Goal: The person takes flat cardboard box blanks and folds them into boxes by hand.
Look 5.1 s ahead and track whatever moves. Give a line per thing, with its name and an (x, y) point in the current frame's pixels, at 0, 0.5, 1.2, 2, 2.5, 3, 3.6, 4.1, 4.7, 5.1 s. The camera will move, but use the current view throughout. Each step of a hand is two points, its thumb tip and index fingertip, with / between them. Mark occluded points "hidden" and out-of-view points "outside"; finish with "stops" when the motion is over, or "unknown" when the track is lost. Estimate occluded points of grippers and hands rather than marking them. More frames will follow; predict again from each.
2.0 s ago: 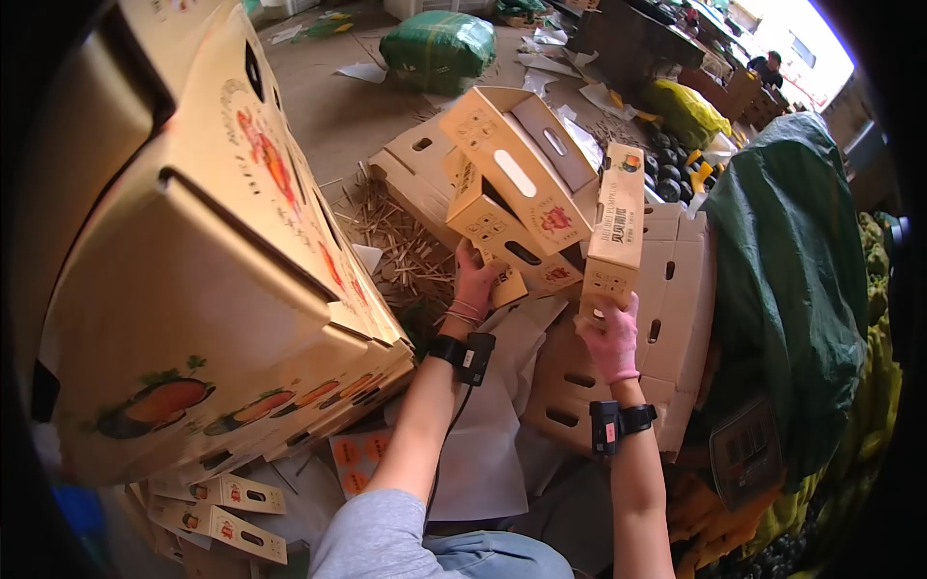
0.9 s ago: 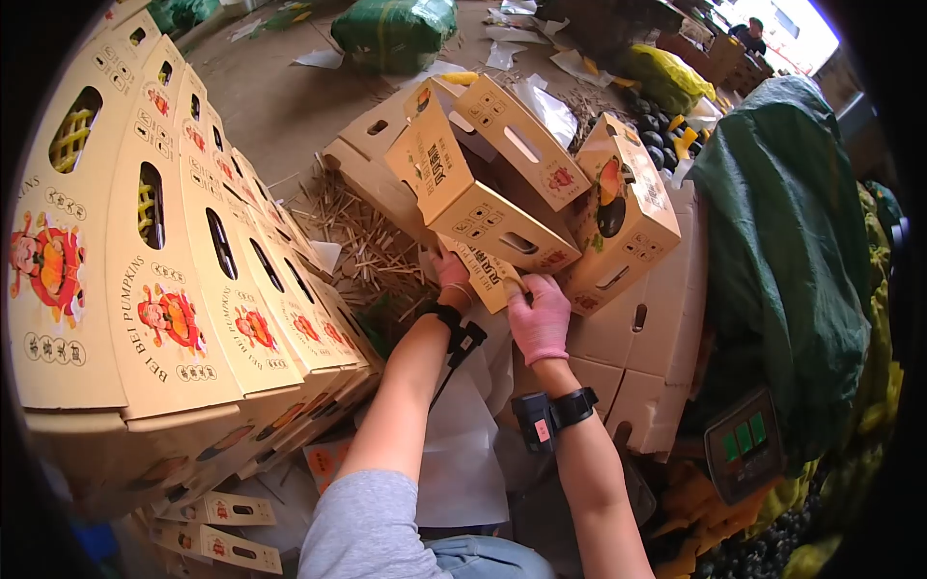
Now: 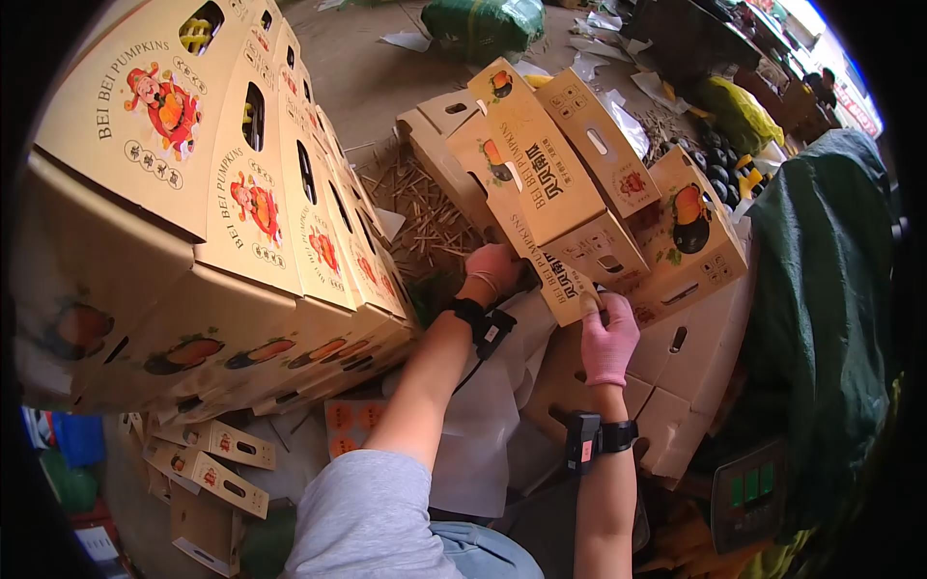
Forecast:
printed pumpkin box with open flap: (543, 195) (635, 251) (631, 289) (581, 287) (549, 286) stops
stack of flat cardboard blanks: (452, 166) (464, 191) (531, 123) (784, 473) hidden hidden outside outside outside outside
left hand: (521, 266)/(509, 262) (485, 296)/(474, 272) (514, 292)/(494, 250) (521, 484)/(535, 498) unknown
right hand: (589, 297)/(594, 301) (603, 386)/(602, 391) (657, 432)/(643, 430) outside unknown

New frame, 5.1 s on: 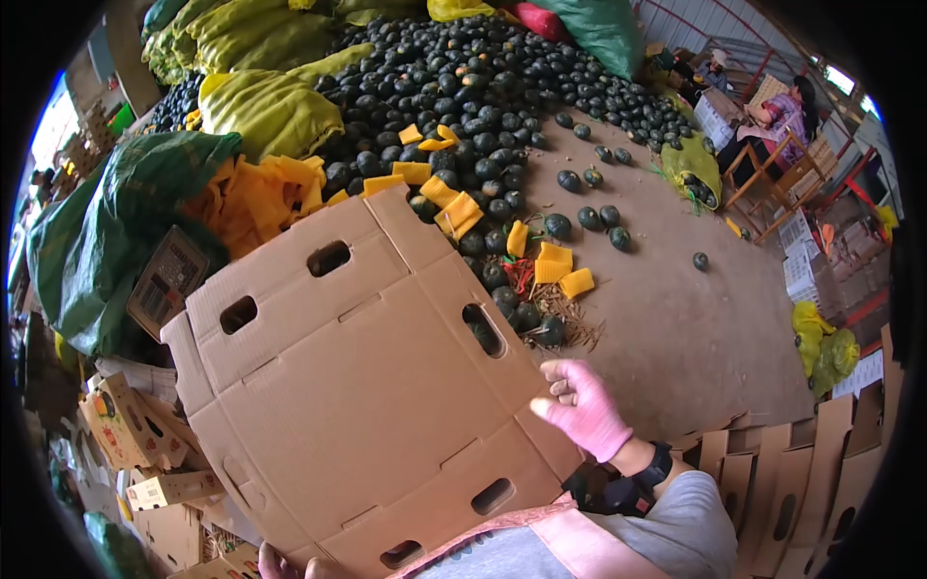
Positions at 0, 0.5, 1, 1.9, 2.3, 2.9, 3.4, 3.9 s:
stack of flat cardboard blanks: (362, 391) (371, 390) (340, 354) (287, 281) stops
brown cardboard box blank: (362, 391) (371, 390) (353, 370) (401, 435) (415, 441) (388, 420) (428, 445) (436, 445)
left hand: (314, 562)/(275, 538) (289, 564)/(270, 544) (278, 544)/(241, 516) (276, 526)/(260, 522) (388, 569)/(385, 560) (406, 562)/(405, 544) (335, 529)/(306, 500) (300, 460)/(273, 433)
right hand: (532, 410)/(539, 375) (541, 393)/(551, 366) (554, 417)/(550, 354) (495, 381)/(506, 361) (581, 490)/(551, 479) (488, 489)/(481, 470) (501, 410)/(487, 364) (466, 369)/(445, 329)

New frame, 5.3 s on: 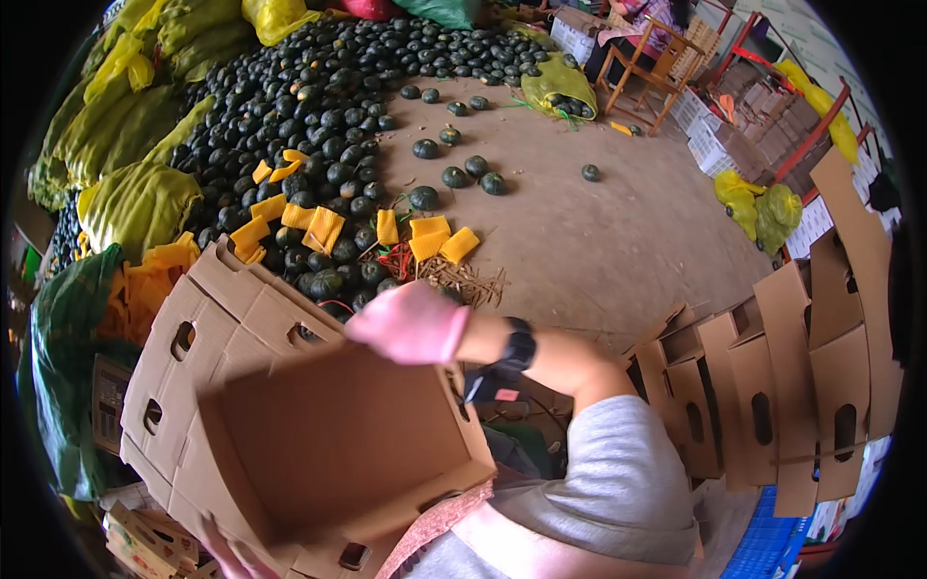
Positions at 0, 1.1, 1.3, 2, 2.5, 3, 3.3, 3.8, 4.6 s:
brown cardboard box blank: (348, 441) (495, 296) stops
brown cardboard box blank: hidden (268, 424) (279, 432) (252, 453) (289, 478) (286, 460) (288, 460) (332, 460) (319, 441)
left hand: (252, 532)/(214, 515) (277, 554)/(228, 538) (318, 578)/(271, 529) outside (334, 577)/(317, 565) (329, 570)/(318, 555) (356, 566)/(317, 544) (391, 571)/(379, 564) (386, 564)/(388, 551)
right hand: (378, 338)/(375, 329) (388, 436)/(344, 381) (430, 447)/(371, 432) (449, 429)/(418, 422) (363, 429)/(312, 373) (381, 492)/(374, 497) (293, 459)/(260, 450) (431, 498)/(417, 490) (375, 527)/(375, 517)

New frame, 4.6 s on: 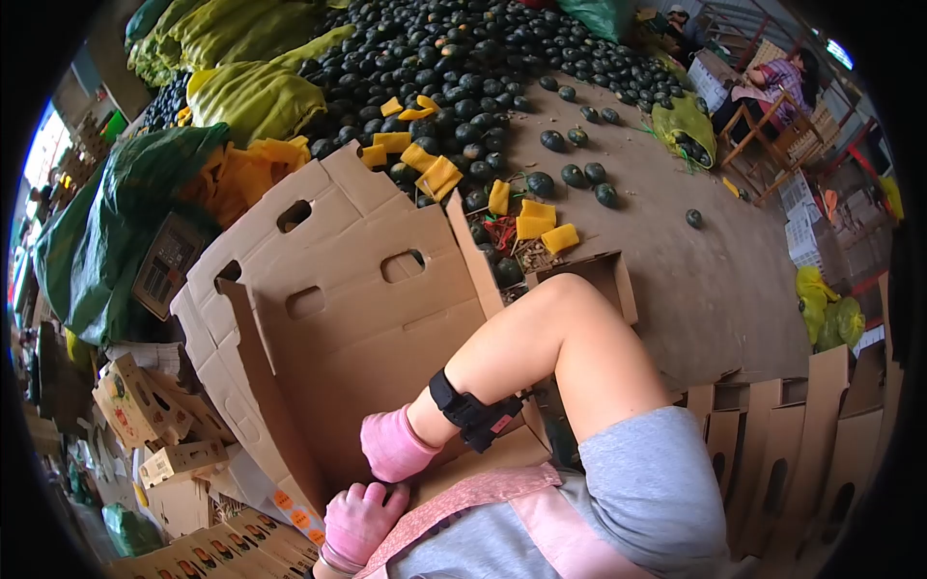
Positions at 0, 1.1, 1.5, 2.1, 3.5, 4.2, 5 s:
brown cardboard box blank: (384, 362) (399, 387) (399, 402) (408, 414) hidden hidden hidden
brown cardboard box blank: hidden hidden hidden hidden (299, 360) (314, 386) (350, 388)
left hand: (395, 503)/(403, 491) (234, 384)/(261, 358) (271, 403)/(239, 392) (313, 389)/(299, 373) (269, 493)/(227, 471) (303, 477)/(283, 488) (316, 506)/(304, 505)
right hand: (401, 464)/(405, 454) (471, 312)/(447, 281) (458, 313)/(460, 271) (422, 324)/(421, 312) (491, 348)/(494, 301) (481, 352)/(495, 329) (518, 365)/(519, 353)

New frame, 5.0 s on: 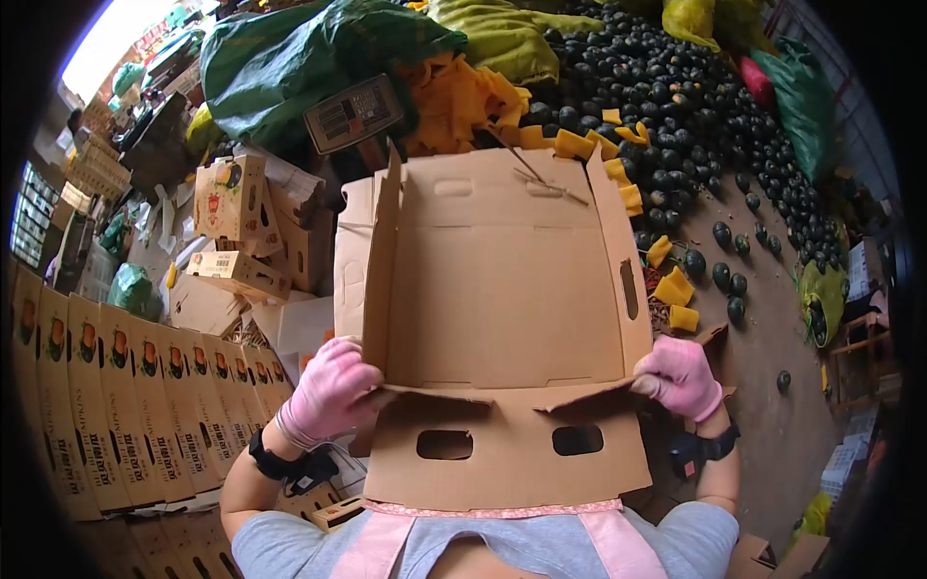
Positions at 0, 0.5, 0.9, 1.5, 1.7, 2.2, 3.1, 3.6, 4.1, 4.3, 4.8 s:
brown cardboard box blank: (504, 311) (506, 291) (505, 319) (503, 331) (504, 335) (515, 344) (516, 354) (512, 371) (504, 363) (502, 357) (503, 391)
left hand: (383, 389)/(374, 380) (391, 364)/(377, 342) (447, 431)/(445, 419) (403, 277)/(388, 235) (399, 290)/(403, 254) (417, 308)/(412, 288) (418, 287)/(427, 271) (482, 281)/(491, 270) (392, 216)/(382, 172) (403, 268)/(407, 251) (411, 321)/(413, 292)
right hand: (635, 383)/(641, 375) (610, 402)/(637, 353) (559, 423)/(558, 403) (595, 185)/(616, 132) (623, 277)/(626, 243) (634, 302)/(646, 291) (636, 308)/(634, 297) (623, 301)/(623, 291) (620, 305)/(620, 294) (617, 306)/(618, 296) (636, 346)/(633, 308)

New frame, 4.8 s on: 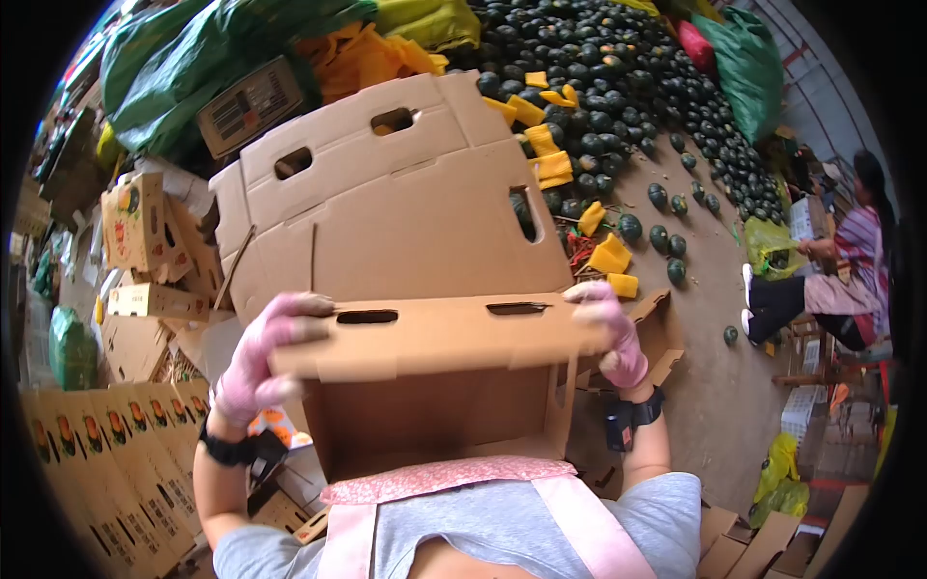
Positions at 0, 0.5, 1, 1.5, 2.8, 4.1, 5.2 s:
stack of flat cardboard blanks: (391, 224) (391, 224) (391, 224) (391, 224) (428, 274) (161, 232) (433, 266)
brown cardboard box blank: (442, 391) (412, 369) (415, 369) (407, 363) (666, 325) stops
left hand: (323, 368)/(319, 333) (377, 319)/(374, 292) (376, 316)/(383, 293) (330, 344)/(311, 269) (338, 391)/(283, 351) (172, 342)/(179, 315) (299, 311)/(288, 278)
right hand: (582, 357)/(576, 313) (502, 305)/(503, 284) (487, 409)/(486, 402) (509, 424)/(520, 414) (647, 317)/(597, 310) (326, 237)/(325, 136) (555, 324)/(553, 289)

